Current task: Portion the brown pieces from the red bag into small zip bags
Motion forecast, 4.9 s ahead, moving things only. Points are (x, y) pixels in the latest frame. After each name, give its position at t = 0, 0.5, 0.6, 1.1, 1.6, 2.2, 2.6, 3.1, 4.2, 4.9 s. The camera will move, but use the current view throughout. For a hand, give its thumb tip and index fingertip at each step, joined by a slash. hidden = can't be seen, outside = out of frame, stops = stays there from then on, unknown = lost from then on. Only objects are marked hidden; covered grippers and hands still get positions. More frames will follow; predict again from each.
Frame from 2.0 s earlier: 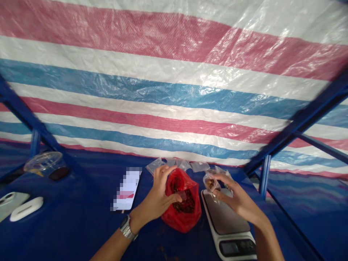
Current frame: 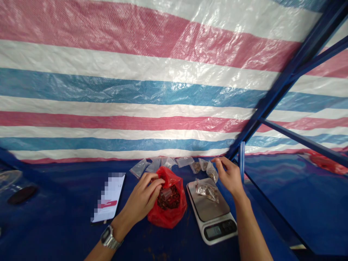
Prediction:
small zip bag of brown pieces: (207, 191) (207, 191) (207, 191) (207, 191) (204, 187) (179, 192) (180, 191) (187, 189) (209, 192) (203, 186)
left hand: (158, 186)/(165, 183) (157, 185)/(164, 183) (157, 186)/(164, 183) (157, 185)/(164, 183) (156, 184)/(162, 182) (155, 183)/(161, 182) (155, 183)/(161, 183) (164, 193)/(165, 190) (159, 187)/(163, 188) (162, 190)/(165, 188)
right hand: (216, 160)/(212, 163) (213, 161)/(211, 165) (213, 161)/(211, 165) (210, 164)/(208, 167) (203, 193)/(199, 182) (182, 198)/(169, 184) (182, 195)/(170, 181) (186, 195)/(179, 178) (208, 171)/(204, 169) (200, 184)/(197, 178)

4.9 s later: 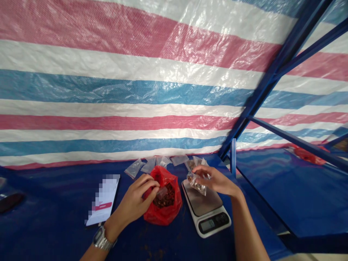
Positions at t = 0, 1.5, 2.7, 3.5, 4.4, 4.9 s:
small zip bag of brown pieces: (197, 183) (150, 180) (155, 182) (148, 179) (157, 185) (147, 177)
small clear plastic scoop cup: (163, 193) (164, 201) (170, 173) (162, 207) (166, 177) (158, 204)
left hand: (157, 189)/(160, 187) (151, 178)/(152, 171) (156, 185)/(158, 176) (146, 177)/(146, 171) (161, 189)/(162, 180) (146, 176)/(148, 168)
right hand: (194, 181)/(191, 175) (171, 200)/(161, 202) (173, 180)/(169, 173) (168, 203)/(159, 205) (170, 182)/(166, 179) (164, 198)/(159, 183)

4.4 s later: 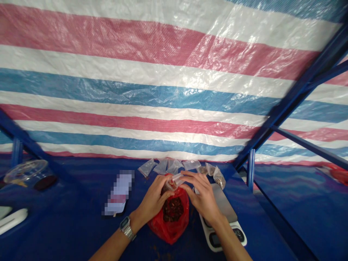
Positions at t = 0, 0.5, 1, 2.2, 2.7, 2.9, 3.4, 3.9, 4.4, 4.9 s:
small zip bag of brown pieces: (169, 186) (160, 176) (209, 198) (217, 201) (217, 201) (217, 201) (187, 181) (175, 186) (173, 187) (174, 190)
small clear plastic scoop cup: (179, 179) (169, 205) (171, 207) stops
left hand: (173, 190)/(175, 181) (160, 175)/(162, 168) (170, 190)/(172, 170) (170, 188)/(176, 186) (170, 188)/(175, 186) (170, 188)/(175, 186) (176, 191)/(177, 181) (169, 181)/(172, 184) (168, 181)/(171, 182) (171, 184)/(174, 184)
right hand: (183, 184)/(180, 180) (176, 199)/(172, 183) (206, 196)/(201, 188) (225, 168)/(221, 171) (219, 174)/(216, 174) (212, 187)/(209, 180) (189, 182)/(189, 174) (182, 181)/(180, 180) (181, 181)/(178, 183) (179, 183)/(177, 185)

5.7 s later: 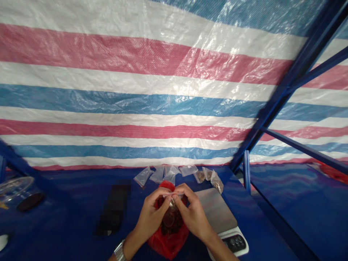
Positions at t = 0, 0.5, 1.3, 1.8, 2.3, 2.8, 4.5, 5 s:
small zip bag of brown pieces: (172, 202) (225, 174) (226, 185) stops
small clear zip bag: (188, 170) (188, 170) (183, 171) (183, 173) (186, 169) (162, 185) (152, 185) (147, 189)
small clear plastic scoop cup: (169, 219) (169, 219) (169, 219) (169, 219) (169, 219) (169, 219) (187, 187) (191, 181)
red plastic bag of brown pieces: (168, 223) (168, 223) (168, 223) (168, 223) (168, 223) (168, 223) (169, 209) (172, 204)
left hand: (171, 195)/(173, 199) (162, 190)/(169, 183) (160, 190)/(167, 187) (160, 190)/(167, 188) (169, 197)/(167, 179) (170, 200)/(162, 176) (156, 193)/(158, 179) (157, 192)/(149, 181)
right hand: (174, 194)/(172, 198) (223, 169)/(222, 169) (186, 171)/(181, 169) (189, 175)/(181, 176) (186, 171)/(183, 166) (166, 185)/(165, 181) (187, 189)/(184, 184) (190, 185)/(184, 179)

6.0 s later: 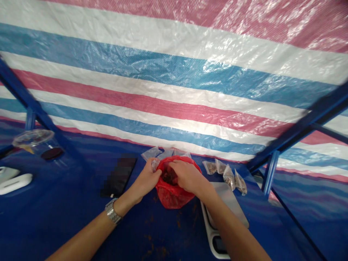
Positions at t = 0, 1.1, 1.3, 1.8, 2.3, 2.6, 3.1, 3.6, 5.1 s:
small clear zip bag: (155, 165) (164, 167) (163, 166) (163, 166) (152, 157) (158, 168) (153, 162) (153, 163) (160, 161)
small clear plastic scoop cup: hidden (173, 164) (170, 162) (170, 162) (179, 169) hidden hidden hidden (178, 154)
left hand: (162, 170)/(162, 161) (169, 172)/(170, 159) (169, 171)/(170, 160) (168, 171)/(174, 157) (161, 159)/(158, 159) (167, 182)/(164, 168) (161, 171)/(160, 164) (163, 171)/(164, 166) (164, 161)/(165, 159)
right hand: (178, 177)/(168, 173) (174, 169)/(165, 161) (174, 166)/(165, 163) (175, 164)/(158, 158) (182, 171)/(174, 167) (183, 179)/(171, 175) (182, 175)/(175, 168) (176, 177)/(171, 167) (179, 159)/(168, 154)

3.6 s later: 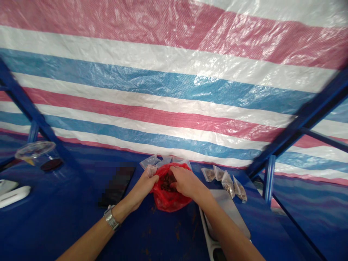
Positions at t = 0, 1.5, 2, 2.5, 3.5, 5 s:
small clear zip bag: (151, 171) (157, 169) (154, 171) (150, 172) (157, 177) (142, 188)
small clear plastic scoop cup: hidden (175, 161) hidden hidden (168, 173) hidden
red plastic bag of brown pieces: (172, 188) (172, 190) (171, 192) (169, 193) (172, 198) (169, 195)
left hand: (161, 179)/(162, 174) (162, 169)/(162, 167) unknown
right hand: (174, 185)/(170, 175) (175, 167)/(165, 161) (179, 173)/(169, 169) (179, 179)/(167, 177) (169, 175)/(158, 170) unknown

